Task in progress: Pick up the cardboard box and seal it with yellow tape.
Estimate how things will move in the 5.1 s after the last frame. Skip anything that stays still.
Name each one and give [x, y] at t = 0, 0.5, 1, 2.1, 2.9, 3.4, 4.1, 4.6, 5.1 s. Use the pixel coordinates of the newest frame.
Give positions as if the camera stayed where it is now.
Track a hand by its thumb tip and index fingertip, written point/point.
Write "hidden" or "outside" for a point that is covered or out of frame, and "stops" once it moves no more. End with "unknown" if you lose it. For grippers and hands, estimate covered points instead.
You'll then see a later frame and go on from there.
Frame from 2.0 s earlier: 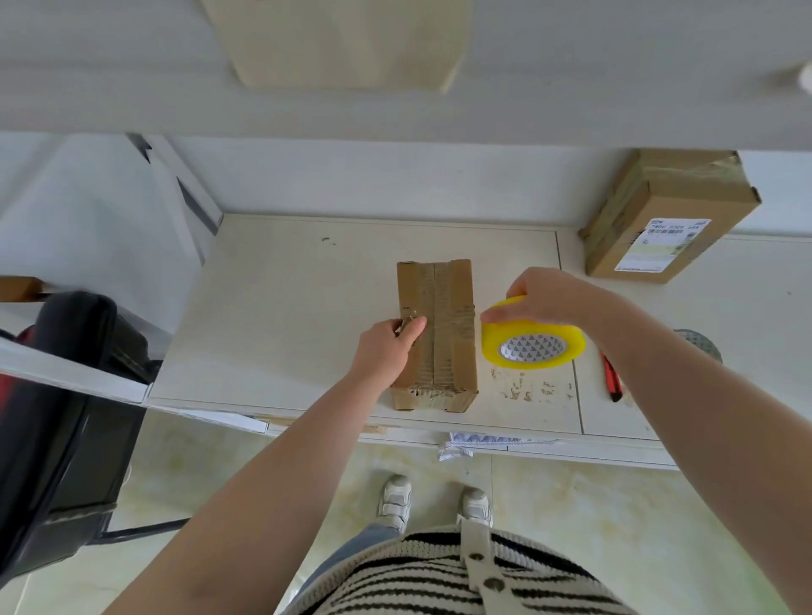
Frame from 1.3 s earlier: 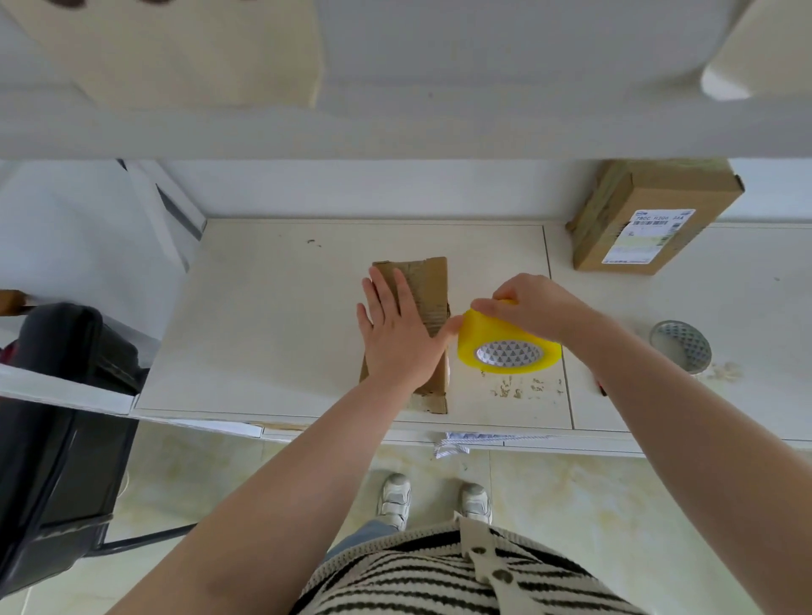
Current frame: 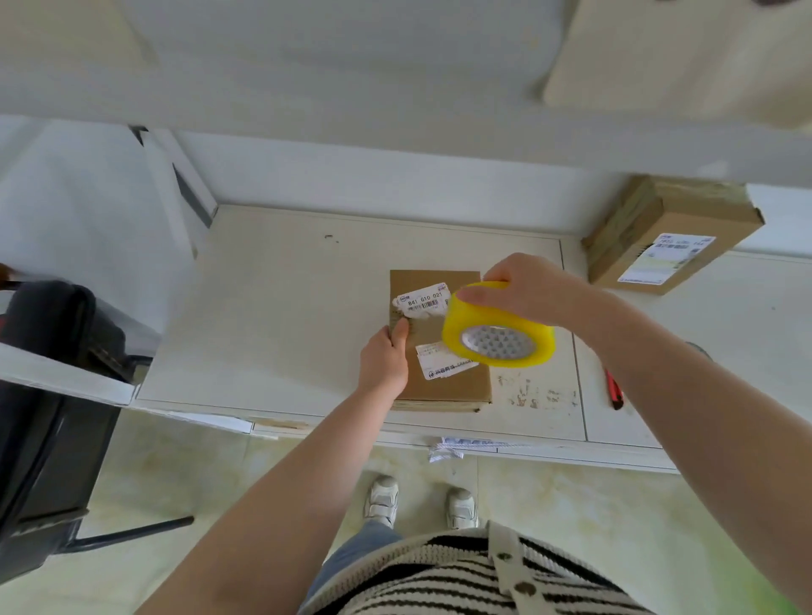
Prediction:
cardboard box with torn white labels: [438, 339] [442, 339] [441, 339] [428, 339] [456, 350] [455, 345] [452, 343] [401, 343] [418, 353]
yellow tape roll: [499, 330] [554, 348] [539, 355] [550, 352] [508, 325] [555, 345] [530, 350] [493, 341] [468, 329]
left hand: [398, 319]/[398, 350] [403, 319]/[401, 353] [455, 308]/[425, 266] [481, 342]/[425, 271] [432, 315]/[418, 300] [429, 322]/[431, 308] [489, 318]/[430, 275] [399, 311]/[360, 277] [378, 324]/[377, 324]
right hand: [455, 289]/[503, 306] [500, 327]/[545, 329] [480, 325]/[520, 336] [508, 324]/[548, 338] [443, 294]/[498, 302] [486, 317]/[535, 326] [508, 308]/[531, 338] [442, 301]/[481, 321] [418, 306]/[468, 309]

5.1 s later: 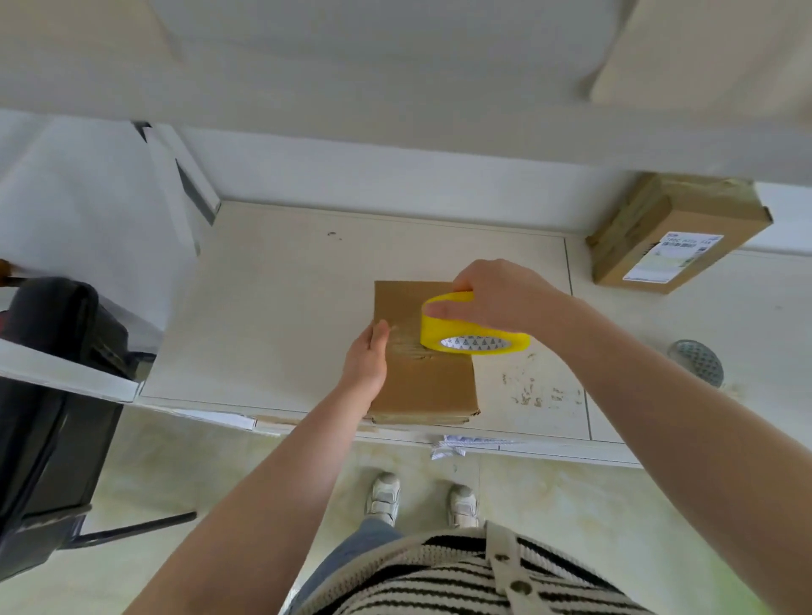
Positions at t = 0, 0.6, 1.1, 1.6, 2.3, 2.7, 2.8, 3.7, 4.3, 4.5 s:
cardboard box with torn white labels: [422, 351] [425, 351] [427, 349] [428, 348] [441, 357] stops
yellow tape roll: [475, 327] [524, 347] [527, 354] [532, 355] [587, 360] [608, 374] [611, 375] [590, 361] stops
red utility knife: [612, 338] [612, 338] [612, 338] [612, 338] [612, 338] [612, 338] [612, 338] [608, 361] [531, 335] [559, 358]
left hand: [382, 322]/[381, 322] [382, 322]/[391, 334] [459, 319]/[451, 273] [459, 325]/[445, 278] [486, 340]/[453, 280] [501, 341]/[459, 282] [499, 342]/[459, 282] [499, 344]/[459, 282] [495, 342]/[455, 282] [489, 337]/[453, 281]
right hand: [424, 304]/[474, 307] [473, 326]/[519, 332] [471, 325]/[514, 336] [474, 325]/[513, 341] [498, 346]/[547, 344] [503, 342]/[554, 344] [502, 339]/[551, 343] [614, 366]/[620, 365] [509, 306]/[522, 336] [527, 331]/[556, 354]

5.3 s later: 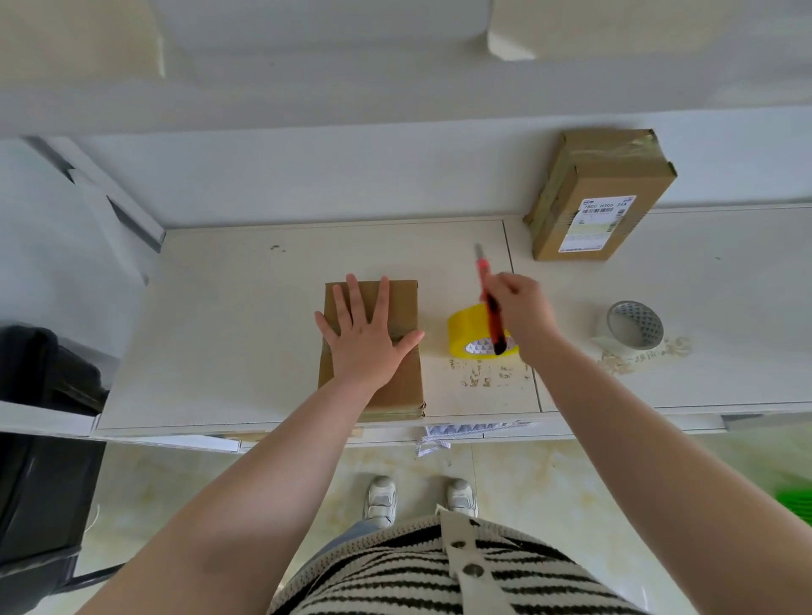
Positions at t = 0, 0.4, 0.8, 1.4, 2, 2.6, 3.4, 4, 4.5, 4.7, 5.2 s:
yellow tape roll: [482, 332] [482, 332] [481, 337] [513, 370] [520, 355] [511, 348] [506, 333] [507, 314] [495, 346] [495, 348] [490, 342]
red utility knife: [491, 302] [536, 359] stops
left hand: [420, 326]/[380, 276] [419, 327]/[381, 276] [419, 328]/[381, 278] [479, 332]/[461, 306] [497, 307]/[490, 309] [496, 293]/[496, 287] [495, 293]/[488, 302] [469, 274]/[469, 274] [477, 330]/[460, 322] [477, 331]/[470, 308] [367, 326]/[329, 324]
right hand: [483, 268]/[484, 301] [525, 295]/[521, 284] [437, 323]/[439, 327] [494, 324]/[493, 328] [495, 324]/[492, 306] [498, 300]/[499, 310] [497, 294]/[496, 309] [525, 307]/[510, 317] [522, 349]/[525, 340] [527, 349]/[540, 334] [383, 341]/[401, 324]

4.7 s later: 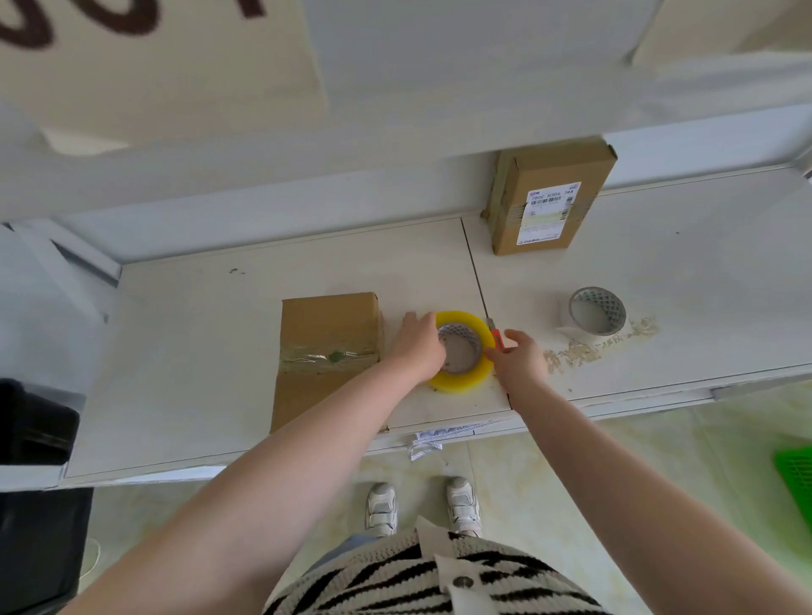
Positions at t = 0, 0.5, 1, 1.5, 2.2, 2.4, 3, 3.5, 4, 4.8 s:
cardboard box with torn white labels: [330, 360] [331, 360] [334, 361] [345, 343] [298, 331] [315, 318] [540, 331] outside outside outside
left hand: [437, 336]/[429, 313] [324, 345]/[287, 346] [324, 341]/[285, 341] [313, 323]/[317, 336] [245, 318]/[293, 331] [255, 308]/[316, 316] [532, 319]/[523, 308] outside outside outside
right hand: [490, 348]/[504, 332] [338, 360]/[357, 339] [356, 356]/[358, 353] [355, 314]/[368, 317] [341, 302]/[360, 304] [342, 303]/[329, 322] [577, 332]/[565, 324] outside outside outside

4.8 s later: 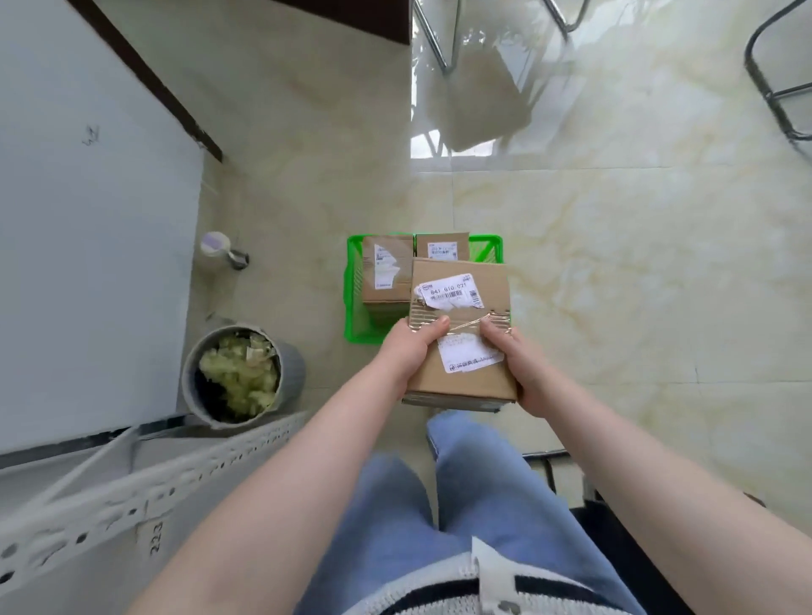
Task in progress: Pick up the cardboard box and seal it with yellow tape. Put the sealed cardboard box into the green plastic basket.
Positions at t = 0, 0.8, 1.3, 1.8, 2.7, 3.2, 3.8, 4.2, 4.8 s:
cardboard box with torn white labels: [461, 332] [504, 268] [487, 265] [492, 267] [488, 260] [473, 241] hidden hidden hidden
left hand: [450, 321]/[449, 324] [446, 271]/[417, 243] [431, 274]/[402, 245] [435, 270]/[397, 247] [429, 257]/[407, 246] [378, 282]/[383, 282] outside outside outside
right hand: [476, 320]/[470, 320] [512, 269]/[512, 264] [494, 266]/[496, 259] [492, 267]/[508, 259] [490, 248]/[513, 239] [399, 266]/[402, 268] outside outside outside

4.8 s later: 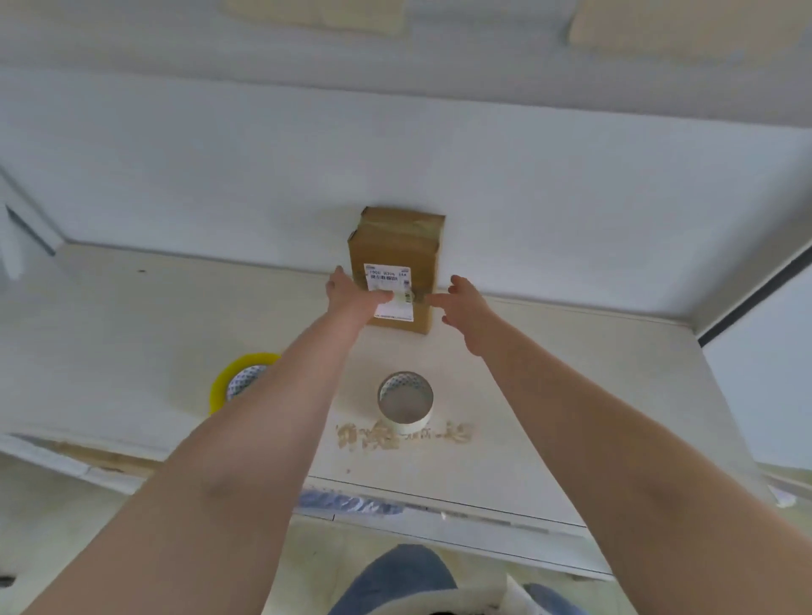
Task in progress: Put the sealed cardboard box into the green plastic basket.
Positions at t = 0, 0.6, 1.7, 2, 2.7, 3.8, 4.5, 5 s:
yellow tape roll: [246, 383] [246, 383] [246, 383] [246, 383] [254, 393] [172, 325] [190, 306] [187, 330]
cardboard box with a hole and shipping label: [397, 269] [423, 268] [268, 330] [141, 329] [159, 353] [171, 353] stops
left hand: [390, 293]/[339, 270] [449, 264]/[373, 246] [189, 322]/[253, 351] [76, 300]/[105, 325] [137, 333]/[148, 341] [112, 290]/[139, 271] [64, 271]/[63, 266] [107, 316]/[103, 315]
right hand: [423, 298]/[451, 281] [485, 257]/[472, 222] [296, 333]/[305, 323] [155, 319]/[180, 325] [206, 344]/[227, 346] [163, 333]/[156, 329] [135, 281]/[177, 294] [120, 290]/[175, 305]

